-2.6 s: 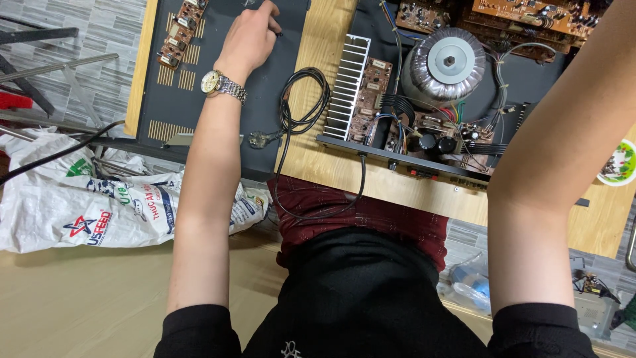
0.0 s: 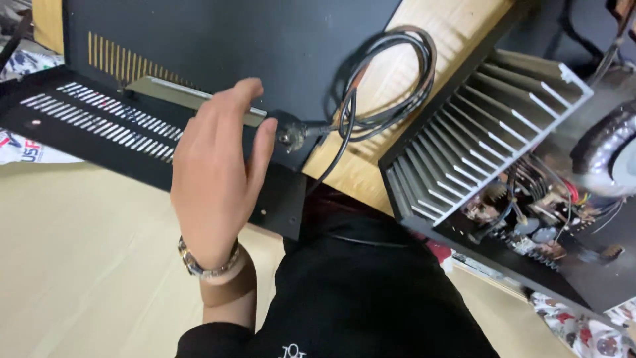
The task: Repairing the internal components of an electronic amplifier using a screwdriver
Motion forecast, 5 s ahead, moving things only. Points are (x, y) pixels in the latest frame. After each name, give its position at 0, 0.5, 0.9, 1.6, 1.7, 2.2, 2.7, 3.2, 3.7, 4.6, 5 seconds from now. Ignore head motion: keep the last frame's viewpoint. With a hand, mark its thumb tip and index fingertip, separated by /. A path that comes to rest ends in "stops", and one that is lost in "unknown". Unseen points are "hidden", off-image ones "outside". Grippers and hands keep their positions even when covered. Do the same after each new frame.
orange-handled screwdriver: hidden (587, 302) (587, 302) (632, 306) (629, 299) outside outside outside outside outside outside
left hand: (268, 126)/(252, 86) (253, 130)/(259, 112) (252, 129)/(242, 139) (267, 147)/(265, 136) (265, 152)/(259, 140) (262, 154)/(253, 140) (276, 170)/(266, 155) (338, 263)/(332, 244) outside (596, 221)/outside (594, 189)/outside

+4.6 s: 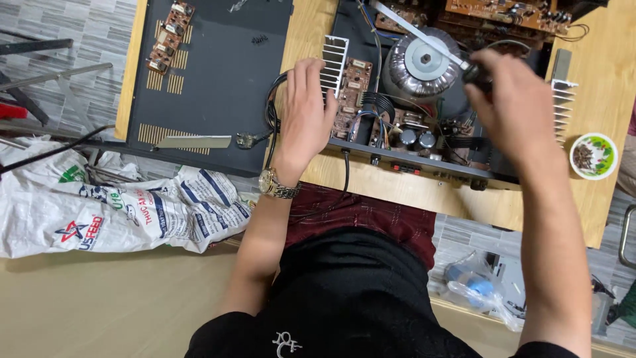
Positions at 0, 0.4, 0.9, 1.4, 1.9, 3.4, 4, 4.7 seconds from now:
orange-handled screwdriver: (457, 62) (433, 77) (437, 78) (445, 77) (433, 77) (426, 81) stops
left hand: (329, 92)/(322, 59) (338, 90)/(319, 58) (246, 21)/(243, 19) (241, 38)/(243, 25) (242, 43)/(239, 34) (324, 29)/(325, 24) (333, 39)/(334, 33) (334, 40)/(336, 36)
right hand: (476, 85)/(484, 52) (452, 93)/(461, 63) (448, 93)/(460, 64) (448, 94)/(458, 64) (449, 96)/(460, 66) (443, 97)/(449, 66) stops

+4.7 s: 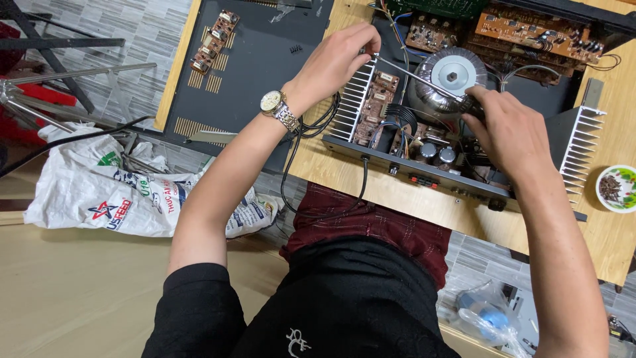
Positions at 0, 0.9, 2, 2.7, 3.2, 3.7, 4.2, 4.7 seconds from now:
orange-handled screwdriver: (455, 96) (456, 96) (477, 112) (454, 112) (445, 111) (441, 110) (444, 111) (457, 118)
left hand: (370, 53)/(372, 49) (373, 53)/(376, 49) (454, 125)/(463, 97) (472, 148)/(470, 111) (472, 148)/(470, 111) (445, 129)/(460, 108) (456, 124)/(471, 102) (451, 129)/(473, 109)
right hand: (470, 116)/(473, 87) (470, 118)/(476, 89) (482, 125)/(490, 99) (479, 132)/(477, 104) (477, 132)/(475, 103) (470, 129)/(474, 110) (472, 132)/(482, 105) (473, 134)/(492, 104)

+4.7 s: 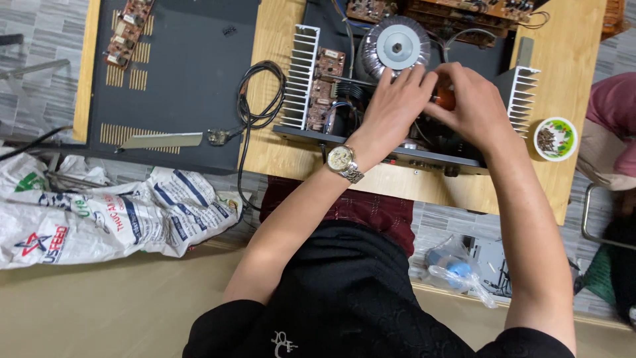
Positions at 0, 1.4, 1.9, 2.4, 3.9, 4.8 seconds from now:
right hand: (426, 106)/(441, 74) (423, 114)/(443, 87) (429, 111)/(443, 89) (431, 109)/(445, 89) stops

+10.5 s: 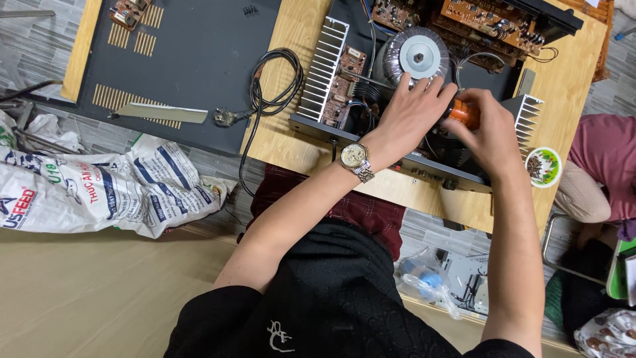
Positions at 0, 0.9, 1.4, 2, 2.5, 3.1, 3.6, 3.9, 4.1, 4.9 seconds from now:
left hand: (424, 111)/(444, 90) (422, 108)/(446, 90) (422, 108)/(444, 91) (424, 108)/(441, 94) (423, 107)/(444, 93) (436, 115)/(458, 92) (431, 118)/(453, 91) (424, 113)/(446, 91) (419, 110)/(447, 91) (424, 108)/(444, 91)

